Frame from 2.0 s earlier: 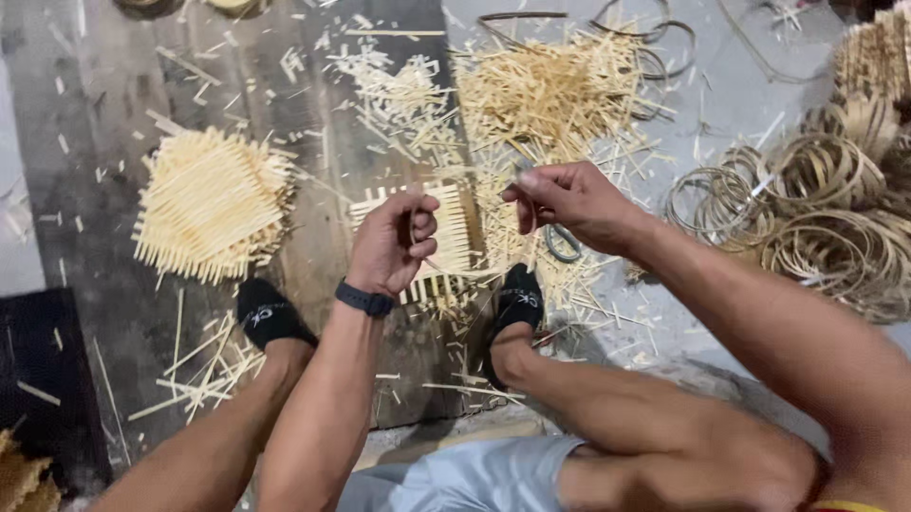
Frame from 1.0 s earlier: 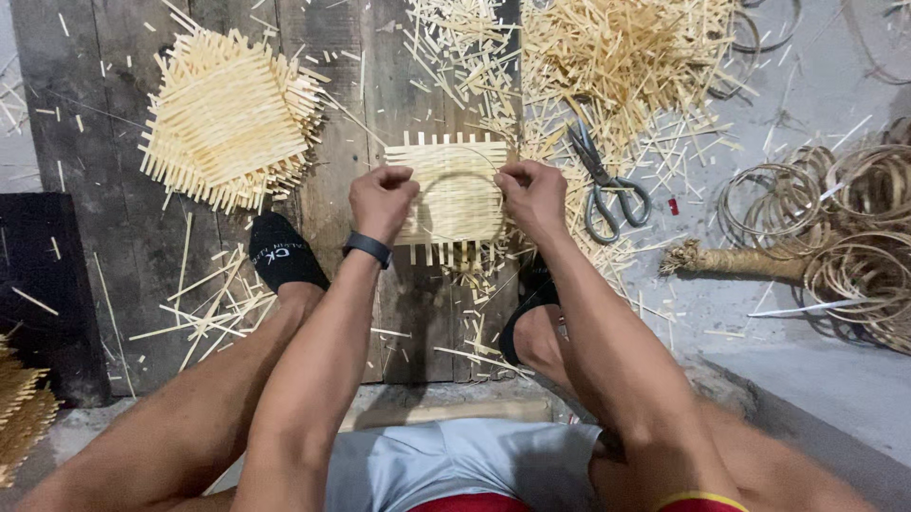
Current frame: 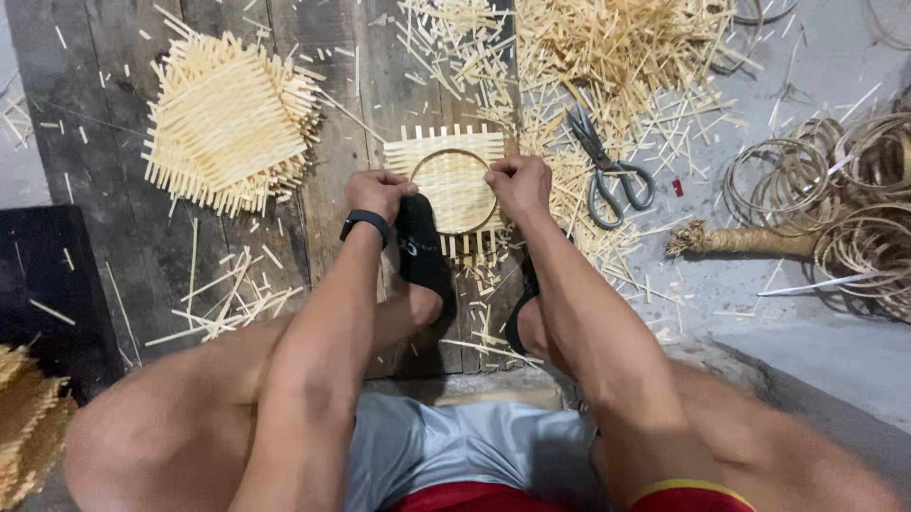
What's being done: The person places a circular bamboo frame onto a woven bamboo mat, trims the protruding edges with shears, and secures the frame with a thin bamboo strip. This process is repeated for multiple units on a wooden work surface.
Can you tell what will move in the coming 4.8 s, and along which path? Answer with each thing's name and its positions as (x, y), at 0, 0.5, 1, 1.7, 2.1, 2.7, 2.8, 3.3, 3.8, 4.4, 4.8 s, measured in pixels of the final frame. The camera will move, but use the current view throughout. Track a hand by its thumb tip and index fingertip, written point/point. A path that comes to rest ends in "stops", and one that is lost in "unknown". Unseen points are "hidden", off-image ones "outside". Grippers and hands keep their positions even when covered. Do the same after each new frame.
metal shears: (604, 168) (604, 168) (604, 168) (604, 168) (604, 168) (604, 168) (604, 168) (607, 169) (605, 195) (550, 195) (547, 190)
round wooden mold with block handle: hidden hidden hidden hidden hidden hidden hidden (471, 198) (492, 177) (502, 181) (505, 188)
woven bamboo mat: (450, 186) (450, 186) (469, 182) (470, 185) (467, 188) (459, 190) (471, 193) (476, 202) (499, 171) (506, 178) (509, 182)
circular bamboo frame: (453, 191) (460, 189) (468, 187) (472, 193) (469, 194) (459, 196) (469, 199) (471, 201) (492, 177) (502, 183) (505, 188)
left hand: (415, 184)/(405, 179) (422, 183)/(412, 177) (465, 138)/(458, 133) (464, 140)/(460, 147) (467, 138)/(449, 140) (433, 162)/(418, 149) (459, 165)/(445, 137) (460, 239)/(473, 229) (497, 204)/(500, 163) (509, 208)/(488, 161) (499, 216)/(498, 164)
right hand: (487, 172)/(493, 164) (492, 171)/(498, 163) (454, 214)/(453, 236) (489, 157)/(500, 180) (488, 128)/(507, 129) (465, 140)/(464, 148) (533, 101)/(535, 106) (623, 207)/(635, 197) (605, 229)/(611, 213) (566, 216)/(584, 197) (574, 203)/(593, 191)

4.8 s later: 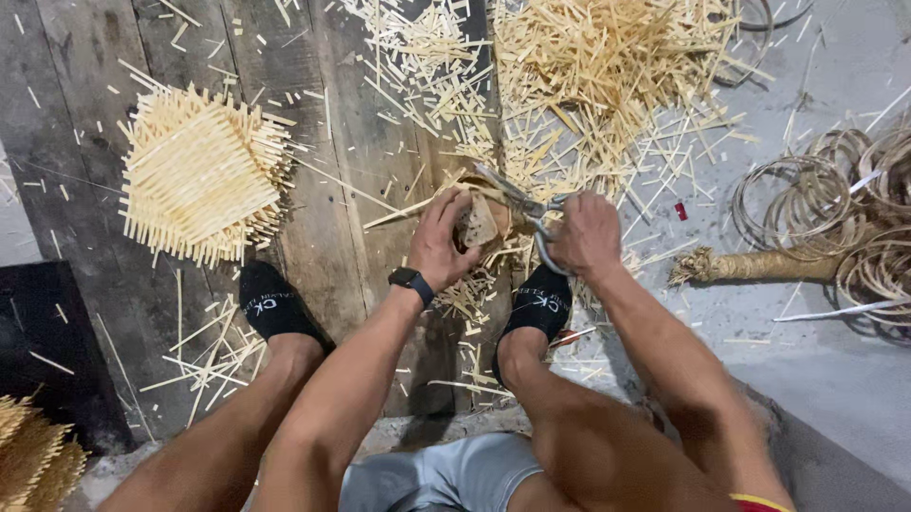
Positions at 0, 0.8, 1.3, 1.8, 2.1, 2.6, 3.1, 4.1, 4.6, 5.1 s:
metal shears: (532, 210) (531, 204) (536, 210) (541, 209) (530, 206) (527, 201) (534, 208) (600, 187) stops
round wooden mold with block handle: (477, 220) (477, 220) (475, 222) (471, 223) (474, 225) (474, 225) (472, 220) (470, 230) (492, 251) (470, 244)
woven bamboo mat: (477, 220) (475, 220) (474, 222) (470, 223) (472, 225) (472, 225) (471, 221) (469, 230) (494, 244) (471, 245)
circular bamboo frame: (477, 220) (475, 220) (474, 222) (470, 223) (472, 225) (472, 225) (471, 221) (469, 230) (494, 240) (471, 245)
left hand: (473, 250)/(468, 196) (473, 251)/(473, 200) (463, 249)/(483, 208) (466, 261)/(473, 212) (479, 255)/(466, 197) (463, 257)/(483, 203) (468, 245)/(460, 197) (450, 199)/(441, 189) (480, 211)/(482, 201) (447, 259)/(453, 248)
right hand: (558, 228)/(579, 213) (560, 224)/(581, 206) (561, 227)/(581, 213) (571, 215)/(580, 204) (557, 221)/(578, 201) (554, 218)/(572, 199) (563, 227)/(578, 209) (594, 217)/(621, 187) (514, 231)/(520, 230) (505, 251)/(504, 256)

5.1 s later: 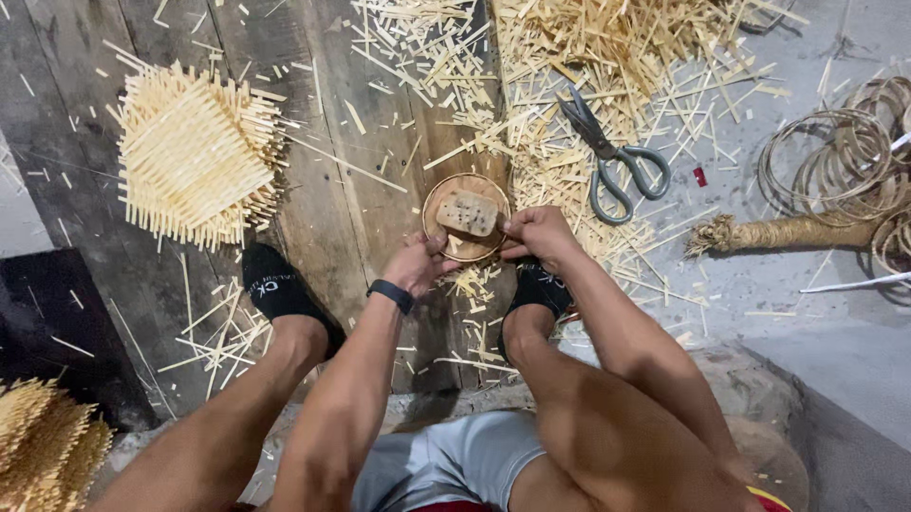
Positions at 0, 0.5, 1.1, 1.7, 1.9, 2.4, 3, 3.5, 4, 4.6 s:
round wooden mold with block handle: (467, 216) (467, 210) (475, 214) (492, 204) (511, 206) (477, 196) (444, 184) (444, 184) hidden hidden
woven bamboo mat: (467, 218) (467, 212) (465, 196) (479, 178) (430, 228) hidden hidden hidden hidden hidden
circular bamboo frame: (467, 218) (467, 212) (466, 202) (480, 184) (430, 228) hidden hidden hidden hidden hidden
woven bamboo mat: (196, 158) (196, 158) (196, 158) (196, 158) (196, 158) (196, 158) (182, 140) (202, 142) (416, 195) (427, 194)
left hand: (443, 233)/(449, 221) (442, 228)/(441, 217) (450, 216)/(441, 194) (460, 164)/(463, 162) (425, 174)/(419, 178) (448, 180)/(454, 185) (193, 150)/(131, 161) (209, 178)/(193, 185) (369, 205)/(356, 180) (394, 206)/(379, 187)
right hand: (502, 222)/(501, 228) (493, 235)/(494, 234) (497, 235)/(509, 204) (485, 229)/(498, 206) (514, 224)/(520, 213) (509, 204)/(494, 198) (494, 207)/(488, 213) (503, 209)/(494, 214) (503, 174)/(488, 175) (476, 191)/(485, 175)

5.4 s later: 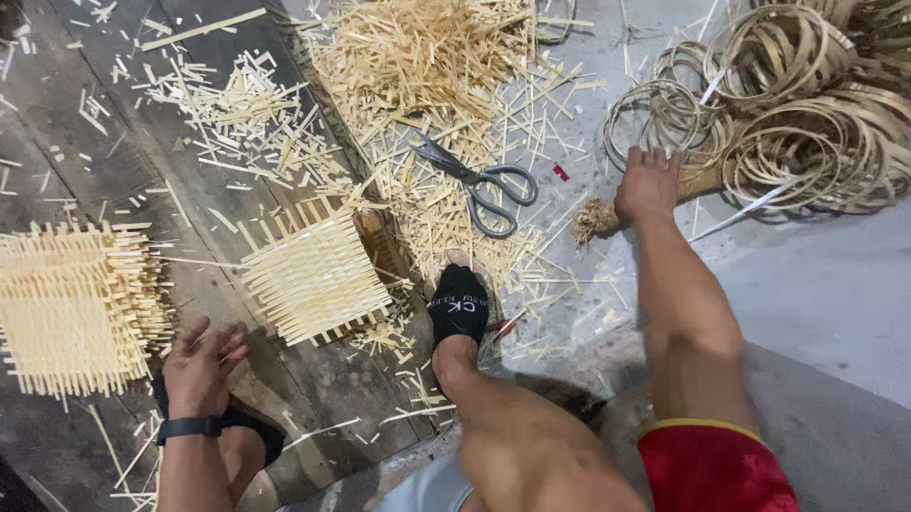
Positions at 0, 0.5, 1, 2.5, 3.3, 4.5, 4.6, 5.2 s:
circular bamboo frame: (651, 128) (579, 212) (413, 282) (302, 315) (324, 261) (333, 254) stops
circular bamboo frame: (653, 125) (582, 213) (576, 196) stops
left hand: (221, 333)/(207, 321) (219, 319)/(206, 307) (324, 260)/(360, 243) (239, 262)/(243, 297) (268, 260)/(260, 257) (297, 263)/(287, 258) (296, 262)/(283, 254) (302, 268)/(294, 263)
right hand: (629, 184)/(634, 148) (568, 249)/(569, 245) (466, 273)/(456, 247) (316, 242)/(328, 276) (364, 231)/(365, 225) (355, 232)/(356, 220) stops

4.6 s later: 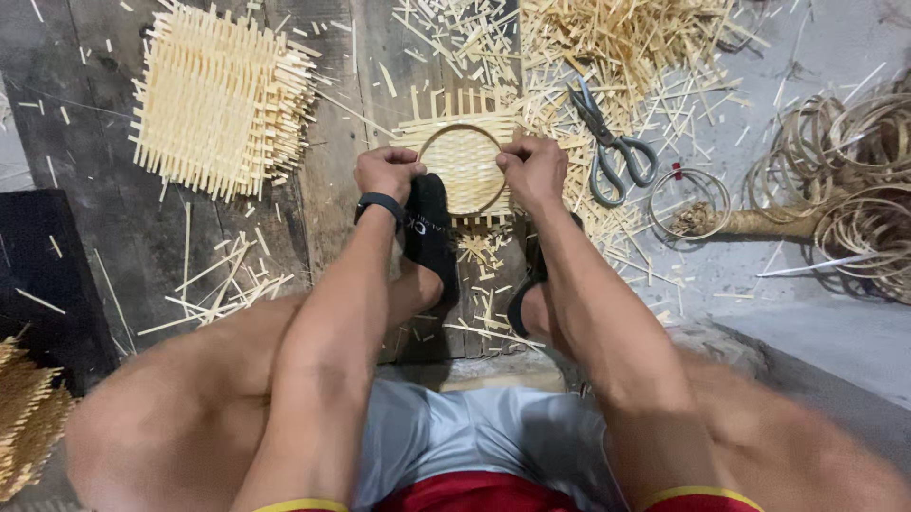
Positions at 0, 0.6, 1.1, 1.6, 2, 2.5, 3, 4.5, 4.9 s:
metal shears: (606, 139) (606, 139) (606, 139) (606, 139) (606, 139) (606, 139) (606, 139) (592, 167) (549, 196)
woven bamboo mat: (461, 162) (461, 162) (473, 162) (480, 165) (476, 164) (467, 168) (453, 170) (478, 157) (476, 152)
left hand: (423, 163)/(415, 151) (423, 172)/(416, 165) (469, 128)/(469, 123) (465, 123)/(462, 122) (465, 121)/(459, 128) (456, 112)/(429, 101) (422, 141)/(421, 154) (452, 188)/(485, 146) (450, 181)/(473, 140)
right hand: (500, 153)/(503, 145) (500, 150)/(506, 147) (456, 195)/(454, 212) (465, 205)/(461, 229) (490, 133)/(496, 154) (467, 96)/(457, 115) (428, 129)/(447, 134) (567, 194)/(576, 206) (533, 216)/(547, 236)

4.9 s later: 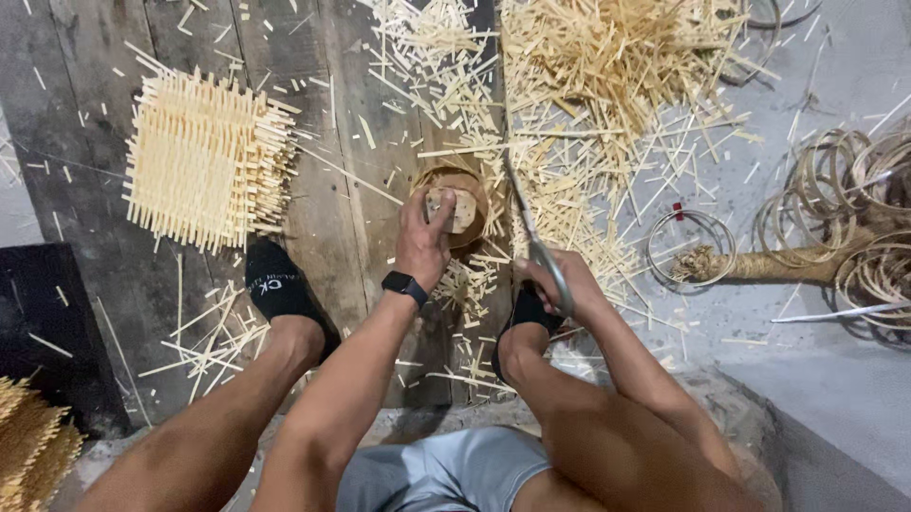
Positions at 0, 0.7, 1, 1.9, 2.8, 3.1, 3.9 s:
metal shears: (535, 245) (550, 208) (549, 209) (545, 211) (543, 212) (539, 214) (525, 206)
round wooden mold with block handle: (453, 208) (475, 211) (472, 214) (468, 221) stops
woven bamboo mat: (453, 208) (472, 211) (469, 214) (466, 221) stops
circular bamboo frame: (453, 208) (472, 211) (469, 214) (466, 221) stops
left hand: (436, 226)/(456, 188) (485, 240)/(483, 202) (480, 243)/(473, 194) (484, 248)/(477, 205) (482, 244)/(458, 201) (477, 249)/(455, 200) (468, 253)/(478, 210)
right hand: (520, 264)/(536, 283) (565, 228)/(593, 209) (567, 227)/(586, 212) (564, 233)/(587, 211) (559, 232)/(584, 210) (563, 226)/(579, 212) (552, 225)/(568, 206)

